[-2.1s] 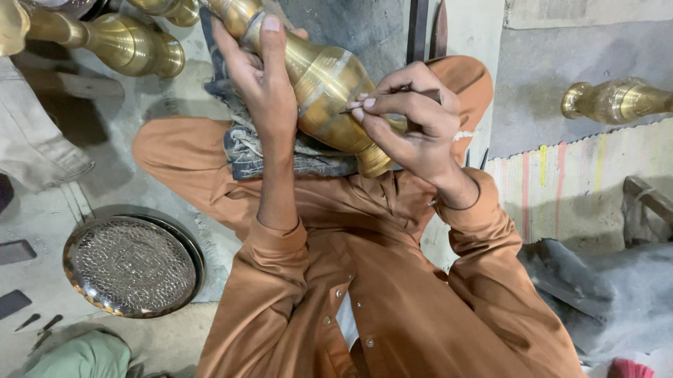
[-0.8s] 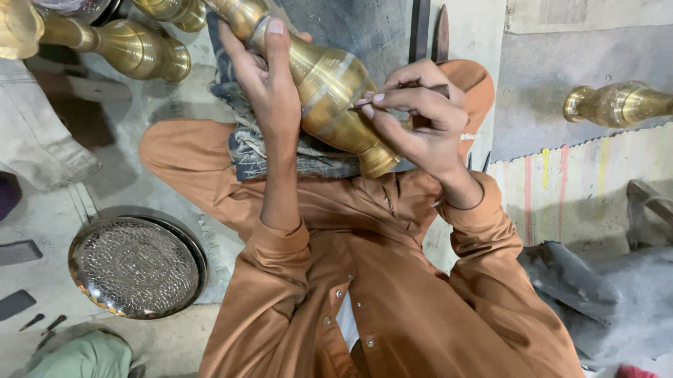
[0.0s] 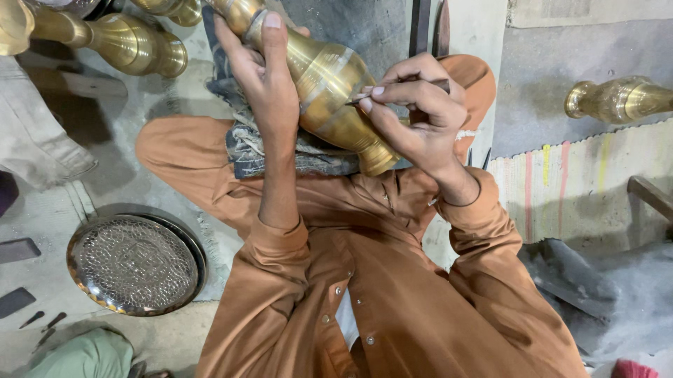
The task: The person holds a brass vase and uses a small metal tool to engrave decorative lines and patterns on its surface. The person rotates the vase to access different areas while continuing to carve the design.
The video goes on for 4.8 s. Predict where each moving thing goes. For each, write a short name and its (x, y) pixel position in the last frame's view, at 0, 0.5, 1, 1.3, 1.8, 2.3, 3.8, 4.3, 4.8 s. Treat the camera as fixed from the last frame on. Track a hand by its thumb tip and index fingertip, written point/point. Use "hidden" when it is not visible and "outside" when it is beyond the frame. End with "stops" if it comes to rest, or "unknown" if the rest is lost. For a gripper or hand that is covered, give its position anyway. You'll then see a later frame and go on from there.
small metal engraving tool: (397, 92) (399, 95) (399, 103) (398, 112) (397, 120) (409, 77) (366, 70) stops
left hand: (271, 26)/outside (272, 24)/outside (271, 27)/outside (270, 26)/outside (272, 18)/outside outside (292, 3)/(302, 8) (288, 2)/(295, 3) (287, 2)/outside
right hand: (365, 98)/(378, 92) (367, 103)/(378, 96) (366, 108)/(377, 103) (368, 118)/(377, 113) (364, 129)/(369, 122) (377, 95)/(383, 81) (344, 106)/(344, 93) (348, 108)/(343, 99) (352, 106)/(352, 99)

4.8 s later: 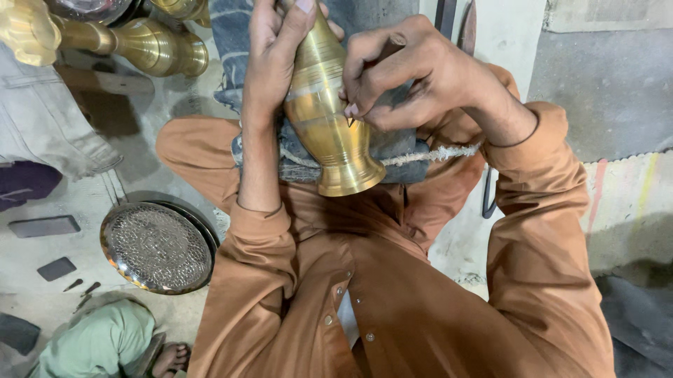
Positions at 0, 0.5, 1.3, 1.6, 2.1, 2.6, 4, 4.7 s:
brass vase with grey bands: (323, 81) (322, 80) (333, 68) (338, 66) (343, 61) (348, 57) (371, 63) (371, 65)
small metal engraving tool: (373, 78) (374, 76) (475, 112) (426, 159) (419, 148) (417, 146) (417, 88) (421, 112)
left hand: (306, 4)/outside (306, 4)/outside outside outside outside outside outside outside
right hand: (362, 115)/(362, 108) (364, 112)/(361, 105) (459, 117)/(456, 109) (403, 178)/(401, 147) (401, 152)/(389, 134) (398, 155)/(390, 135) (380, 97)/(385, 91) (383, 104)/(396, 101)

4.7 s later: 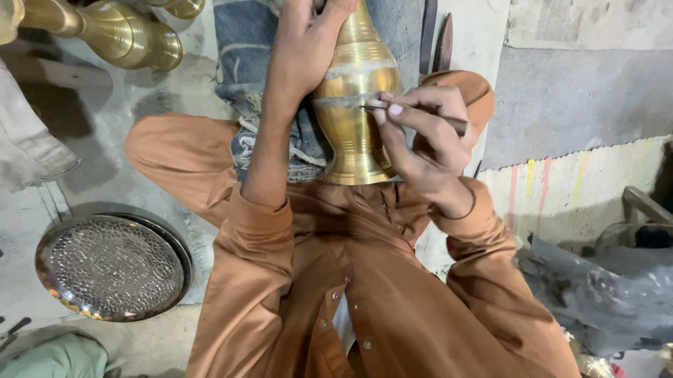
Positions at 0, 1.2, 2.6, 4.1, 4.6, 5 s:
brass vase with grey bands: (353, 69) (354, 74) (353, 69) (336, 69) (330, 71) (325, 71)
small metal engraving tool: (414, 114) (408, 122) (406, 120) (396, 80) (390, 83) (387, 78)
left hand: outside/(346, 0) outside/(344, 11) outside/(346, 8) (322, 5)/(317, 20) (315, 3)/(311, 14) (317, 2)/(315, 15)
right hand: (375, 106)/(392, 103) (376, 110)/(388, 111) (371, 113)/(384, 113) (358, 106)/(357, 100) (349, 106)/(360, 100) (356, 112)/(356, 103)

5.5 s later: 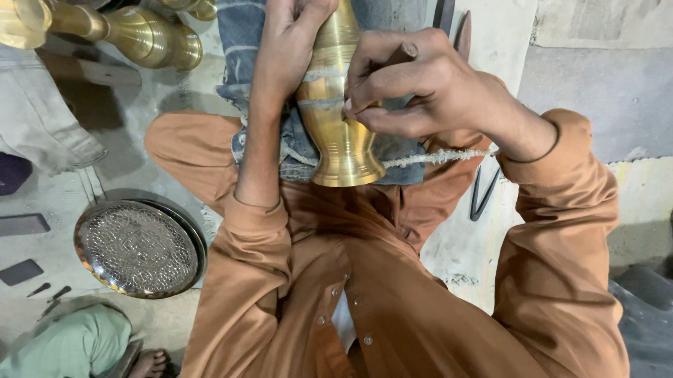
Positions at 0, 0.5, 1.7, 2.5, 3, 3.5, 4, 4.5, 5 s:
brass vase with grey bands: (332, 71) (328, 73) (333, 66) (328, 68) (328, 66) (340, 66) (352, 70) stops
small metal engraving tool: (379, 80) (372, 82) (400, 107) (394, 104) (397, 102) (397, 109) (406, 114) stops
left hand: outside/(328, 8) outside/(324, 4) outside/(322, 3) outside/(317, 9) outside outside outside/(338, 16) stops
right hand: (358, 119)/(361, 106) (355, 118)/(356, 111) (368, 117)/(373, 109) (368, 124)/(369, 118) (375, 130)/(373, 123) (365, 109)/(385, 85) (372, 105)/(386, 106) stops

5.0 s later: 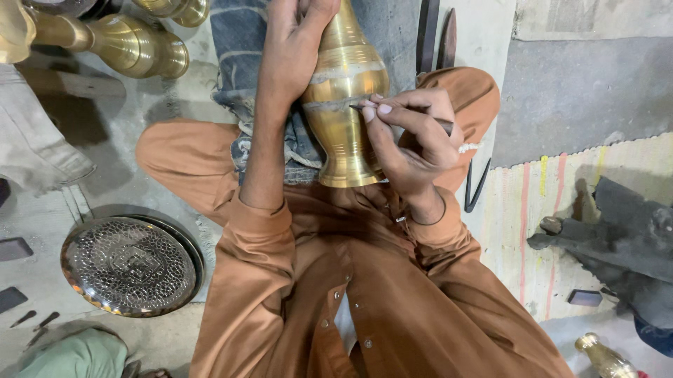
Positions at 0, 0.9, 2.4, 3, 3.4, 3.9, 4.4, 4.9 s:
brass vase with grey bands: (342, 71) (331, 70) (319, 77) stops
small metal engraving tool: (401, 113) (393, 80) (373, 77) (366, 75) (398, 106) (394, 108) (395, 100) (389, 100)
left hand: outside/(327, 16) outside/(325, 11) outside/(310, 13) outside/(302, 6) outside/(302, 2) outside/(301, 10) outside/(301, 4) outside/(301, 11)
right hand: (364, 105)/(383, 108) (357, 105)/(357, 94) (353, 112)/(354, 102) (361, 112)/(356, 105) (362, 116)/(371, 111) (360, 112)/(371, 108) (358, 113)/(366, 106) (358, 117)/(363, 110)

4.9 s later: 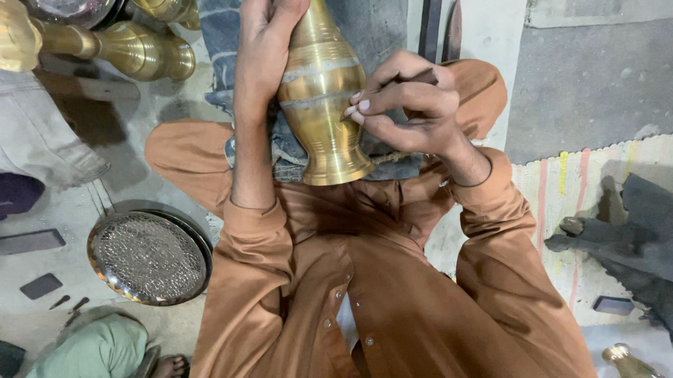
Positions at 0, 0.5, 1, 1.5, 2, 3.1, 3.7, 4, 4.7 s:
brass vase with grey bands: (320, 69) (318, 69) (316, 65) (313, 58) (307, 77) (305, 90) stops
small metal engraving tool: (389, 96) (385, 96) (387, 91) (421, 88) (414, 105) (401, 104) (402, 109) (401, 107) (403, 118)
left hand: outside/(303, 9) outside/(301, 6) outside outside (280, 12)/outside (266, 26)/outside (266, 24)/outside (266, 22)/outside (266, 21)/outside
right hand: (358, 114)/(361, 106) (356, 116)/(363, 109) (366, 119)/(366, 113) (393, 99)/(400, 95) (388, 109)/(403, 94) (373, 106)/(382, 102) (375, 110)/(383, 108) (376, 109)/(383, 108) (377, 118)/(386, 119)

